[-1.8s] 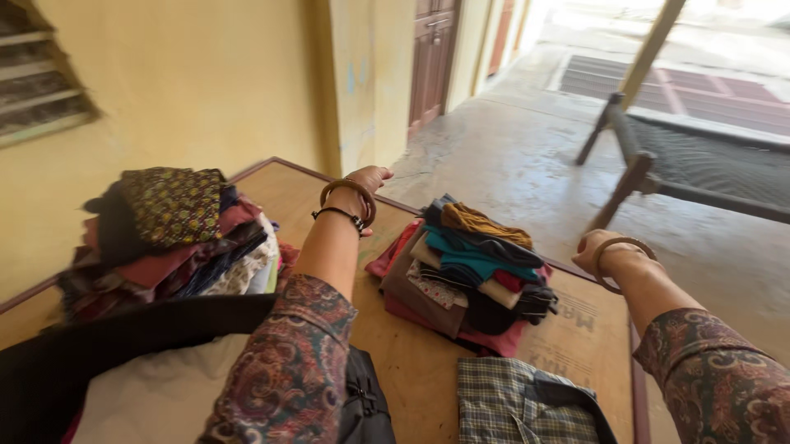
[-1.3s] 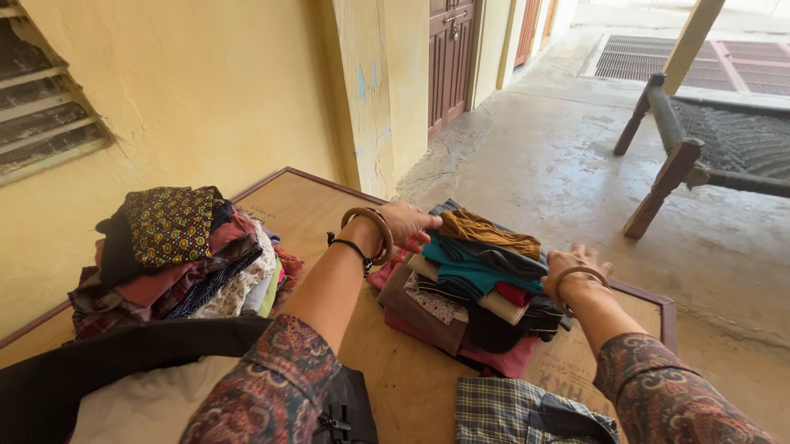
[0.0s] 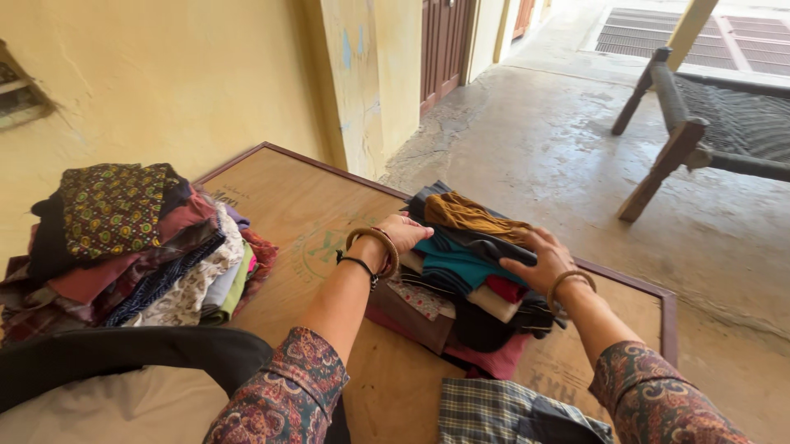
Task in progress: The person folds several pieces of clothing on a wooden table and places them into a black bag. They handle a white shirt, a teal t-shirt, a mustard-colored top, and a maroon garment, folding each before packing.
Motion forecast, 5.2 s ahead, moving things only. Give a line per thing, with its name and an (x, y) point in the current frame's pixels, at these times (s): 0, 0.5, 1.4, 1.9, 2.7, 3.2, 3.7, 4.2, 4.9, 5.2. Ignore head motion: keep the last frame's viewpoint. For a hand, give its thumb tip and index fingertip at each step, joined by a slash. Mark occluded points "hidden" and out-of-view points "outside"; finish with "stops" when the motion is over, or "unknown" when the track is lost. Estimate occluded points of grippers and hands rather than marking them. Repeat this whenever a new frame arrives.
mustard and dark grey folded clothes bundle: (476, 222) (470, 220) (477, 215) (491, 210) outside (500, 429) stops
teal t-shirt with dark lettering: (459, 260) (459, 260) (459, 260) (459, 260) (459, 260) (459, 260) (459, 260) (466, 251) (445, 225) (444, 277)
left hand: (431, 233)/(425, 238) (450, 240)/(443, 222) (476, 218)/(469, 201) (434, 250)/(424, 199) outside (462, 405)/(481, 389) (426, 276)/(430, 254) (417, 272)/(421, 247) (454, 182)/(441, 190) (440, 183)/(443, 207)
right hand: (504, 264)/(517, 232) (507, 240)/(513, 230) (481, 252)/(475, 181) (517, 190)/(521, 166) outside (548, 336)/(530, 317) (496, 283)/(496, 246) (520, 259)/(537, 254) (450, 207)/(450, 194) (451, 211)/(447, 209)

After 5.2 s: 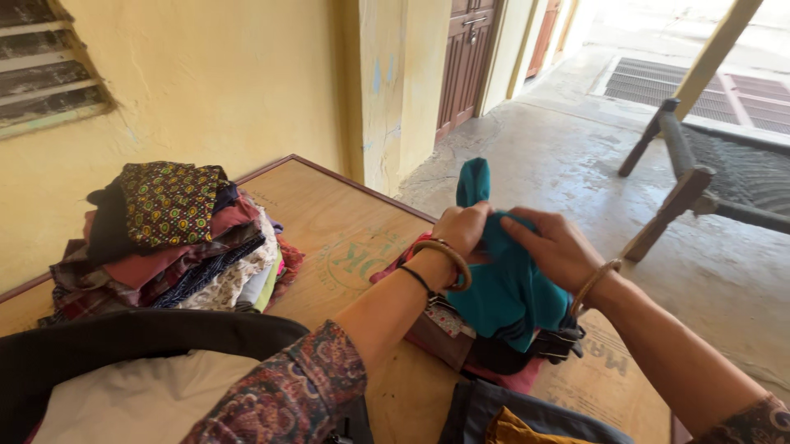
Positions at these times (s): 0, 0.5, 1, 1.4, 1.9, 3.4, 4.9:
teal t-shirt with dark lettering: (506, 277) (561, 272) (575, 295) (600, 327) (529, 338) (542, 341) outside
left hand: (490, 198)/(486, 222) (446, 218)/(451, 204) (488, 266)/(490, 232) (481, 316)/(576, 290) (527, 261)/(490, 225) (566, 440)/outside (536, 376)/(482, 361)
right hand: (503, 223)/(495, 223) (667, 194)/(659, 194) (700, 213)/(698, 209) (679, 221)/(680, 215) (550, 272)/(553, 265) (621, 366)/(592, 336) (557, 397)/(520, 343)

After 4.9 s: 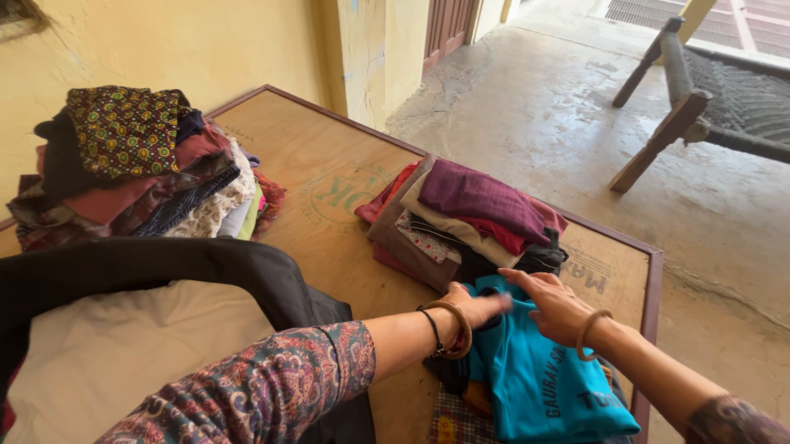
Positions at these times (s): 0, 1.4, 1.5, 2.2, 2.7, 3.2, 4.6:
teal t-shirt with dark lettering: (543, 368) (529, 357) (526, 353) (524, 358) (586, 350) (537, 360) (526, 343)
left hand: (513, 298)/(461, 288) (446, 317)/(438, 313) (460, 327)/(454, 327) (471, 327)/(462, 336) (555, 343)/(549, 355) (468, 292)/(470, 317) (537, 431)/(548, 372)
right hand: (531, 316)/(498, 268) (492, 309)/(506, 273) (475, 322)/(502, 269) (532, 326)/(559, 304) (618, 332)/(628, 321) (521, 359)/(520, 341) (575, 405)/(562, 396)

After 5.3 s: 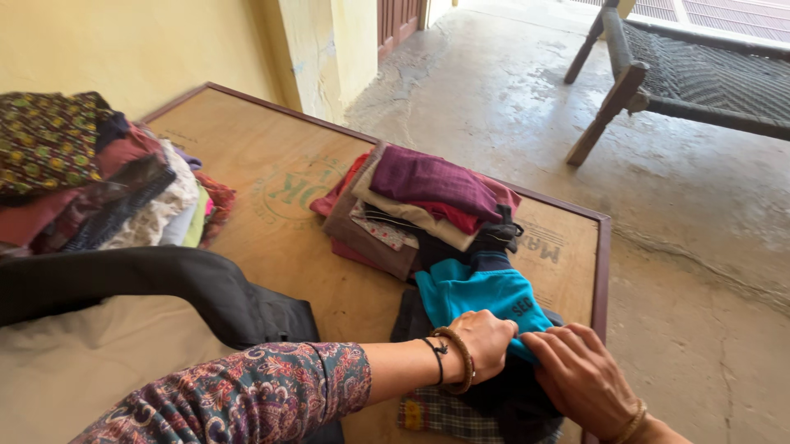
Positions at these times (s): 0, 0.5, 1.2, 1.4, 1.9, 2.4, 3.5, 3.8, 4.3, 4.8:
teal t-shirt with dark lettering: (488, 306) (470, 295) (460, 233) (379, 230) outside (91, 399) outside outside (6, 441) outside
left hand: (496, 345)/(509, 337) (503, 351)/(502, 312) (429, 171)/(432, 154) (304, 176)/(327, 172) outside (60, 349)/(87, 324) outside outside (10, 414)/outside outside
right hand: (536, 369)/(524, 334) (531, 336)/(523, 308) (482, 254)/(498, 196) (433, 269)/(442, 231) outside/(75, 316) (102, 402)/(124, 366) outside (49, 390)/(60, 391) outside/(10, 384) outside

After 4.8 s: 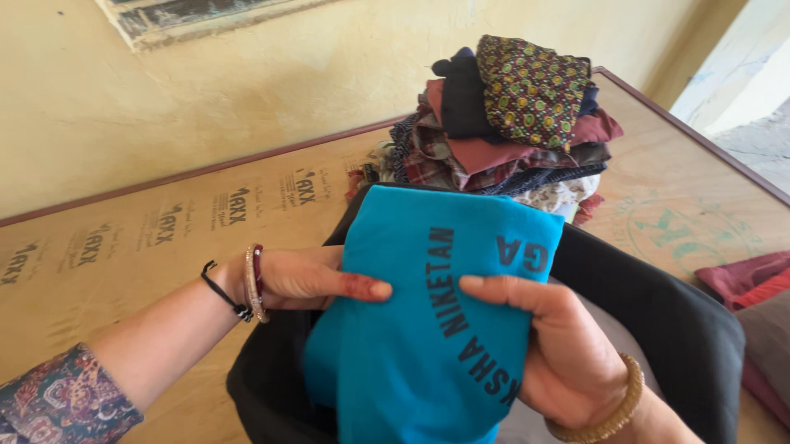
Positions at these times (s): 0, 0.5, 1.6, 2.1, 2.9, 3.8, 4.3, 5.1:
teal t-shirt with dark lettering: (426, 314) (411, 333) (415, 341) (411, 364) (421, 358) (431, 361) (436, 344) (443, 328)
left hand: (382, 291)/(418, 262) (392, 308)/(381, 278) (424, 300)/(400, 268) (410, 366)/(392, 303) (425, 333)/(414, 269) (442, 363)/(455, 290) (440, 354)/(452, 282) (440, 331)/(448, 282)
right hand: (476, 288)/(439, 273) (459, 306)/(462, 292) (398, 405)/(394, 376) (429, 324)/(381, 274) (442, 408)/(437, 316) (481, 388)/(481, 334) (537, 321)/(547, 292) (530, 293)/(542, 281)

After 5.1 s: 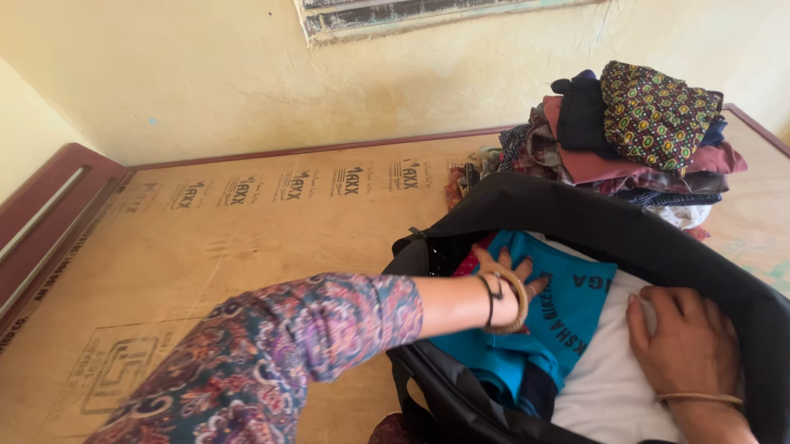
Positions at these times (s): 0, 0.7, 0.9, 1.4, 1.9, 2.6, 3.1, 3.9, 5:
left hand: (527, 323)/(542, 283) (512, 344)/(547, 312) (527, 357)/(557, 304) (533, 375)/(576, 296) (534, 383)/(578, 327) (686, 425)/(641, 376) outside outside outside
right hand: (631, 302)/(645, 295) (563, 389)/(551, 356) (567, 416)/(535, 369) (634, 360)/(694, 335) (627, 389)/(634, 358) outside outside outside outside

